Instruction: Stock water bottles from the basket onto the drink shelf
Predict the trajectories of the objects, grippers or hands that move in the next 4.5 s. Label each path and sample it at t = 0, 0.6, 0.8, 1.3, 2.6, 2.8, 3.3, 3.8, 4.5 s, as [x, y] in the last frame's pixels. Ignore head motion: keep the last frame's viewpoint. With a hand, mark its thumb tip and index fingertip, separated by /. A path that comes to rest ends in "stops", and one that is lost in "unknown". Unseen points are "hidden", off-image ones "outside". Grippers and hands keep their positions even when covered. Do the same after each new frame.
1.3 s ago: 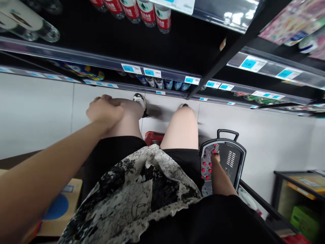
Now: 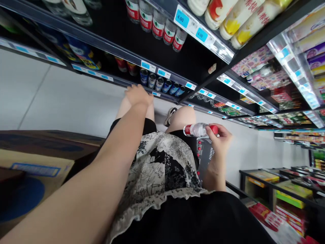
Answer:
right hand: [208, 128]/[210, 127] [192, 125]/[197, 117] [192, 126]/[200, 114] [197, 126]/[203, 115] [200, 128]/[204, 118] [200, 126]/[204, 117] [204, 120]/[205, 114] [198, 121]/[209, 119] [200, 122]/[206, 116]

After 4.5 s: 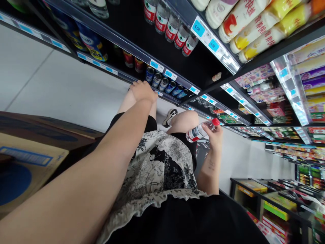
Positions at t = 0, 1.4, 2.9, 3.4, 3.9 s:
red-capped water bottle: [202, 131] [211, 136] hidden hidden [145, 24]
left hand: [155, 92]/[146, 85] [143, 87]/[134, 85] [118, 76]/[116, 81] [121, 76]/[119, 80] [121, 76]/[118, 80]
right hand: [203, 125]/[209, 120] [220, 124]/[218, 128] unknown

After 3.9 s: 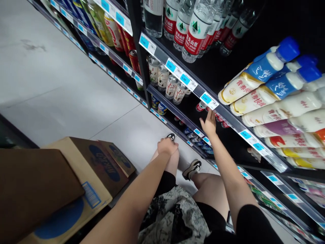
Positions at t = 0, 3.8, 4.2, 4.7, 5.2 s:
left hand: [176, 143]/[172, 144] [183, 148]/[175, 145] [191, 153]/[182, 149] [192, 154]/[184, 151] [195, 152]/[183, 155]

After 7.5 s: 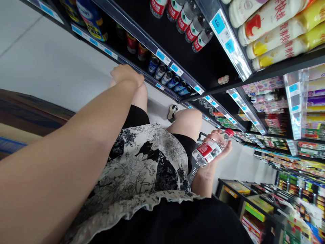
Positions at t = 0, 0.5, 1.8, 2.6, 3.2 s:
red-capped water bottle: [212, 147] [208, 148] [198, 138] [200, 138] [203, 140]
left hand: [143, 77]/[128, 72] [145, 75]/[129, 72] [149, 79]/[137, 76] [153, 83]/[137, 77] unknown
right hand: [229, 141]/[219, 134] [225, 140]/[214, 133] [192, 134]/[206, 128] [193, 136]/[206, 130] [201, 133]/[212, 130]

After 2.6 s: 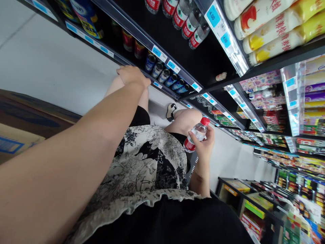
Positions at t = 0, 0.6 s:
right hand: [190, 133]/[203, 126] [198, 129]/[209, 127]

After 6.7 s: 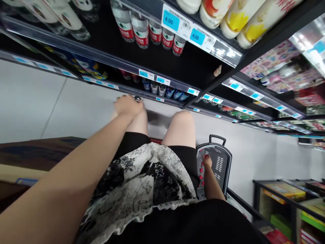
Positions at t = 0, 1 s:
red-capped water bottle: [206, 161] [211, 146]
left hand: [141, 101]/[132, 101] [132, 111]/[112, 103]
right hand: [203, 155]/[205, 156] [226, 142]/[227, 142]

